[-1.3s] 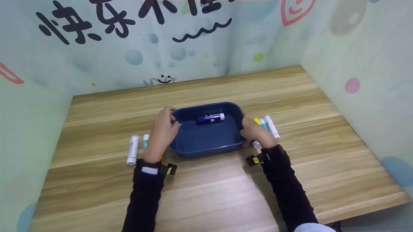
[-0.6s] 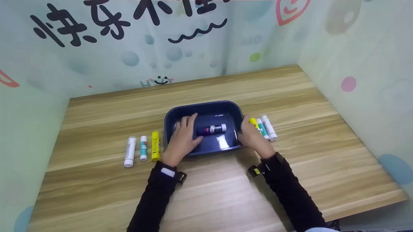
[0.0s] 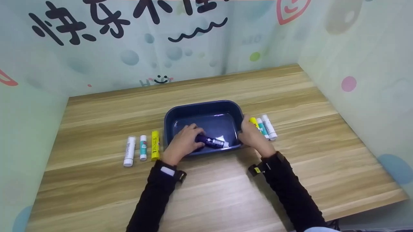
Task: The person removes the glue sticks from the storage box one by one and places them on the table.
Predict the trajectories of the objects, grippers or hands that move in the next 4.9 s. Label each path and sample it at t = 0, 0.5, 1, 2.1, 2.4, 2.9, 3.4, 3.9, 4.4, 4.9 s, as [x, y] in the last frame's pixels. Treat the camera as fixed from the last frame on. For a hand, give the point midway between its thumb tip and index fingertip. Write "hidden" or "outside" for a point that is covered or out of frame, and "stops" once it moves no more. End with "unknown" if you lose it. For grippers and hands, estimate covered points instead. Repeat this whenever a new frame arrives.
dark blue glue stick: [212, 141] [211, 132] [198, 125] [146, 129] [133, 138] [131, 141] [138, 147] hidden hidden hidden
left hand: [204, 135] [202, 125] [195, 111] [150, 111] [137, 124] [135, 130] [138, 131] [153, 133] [150, 133] [157, 133]

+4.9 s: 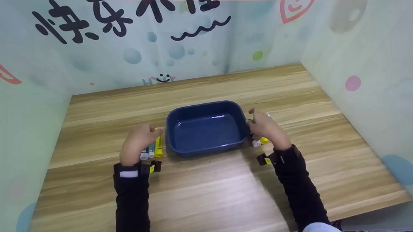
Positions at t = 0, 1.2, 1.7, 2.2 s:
dark blue plastic storage box: [207, 128] [205, 119] [203, 112] [203, 111]
left hand: [159, 131] [169, 130] [168, 122] [169, 121]
right hand: [246, 113] [241, 116] [239, 104] [239, 102]

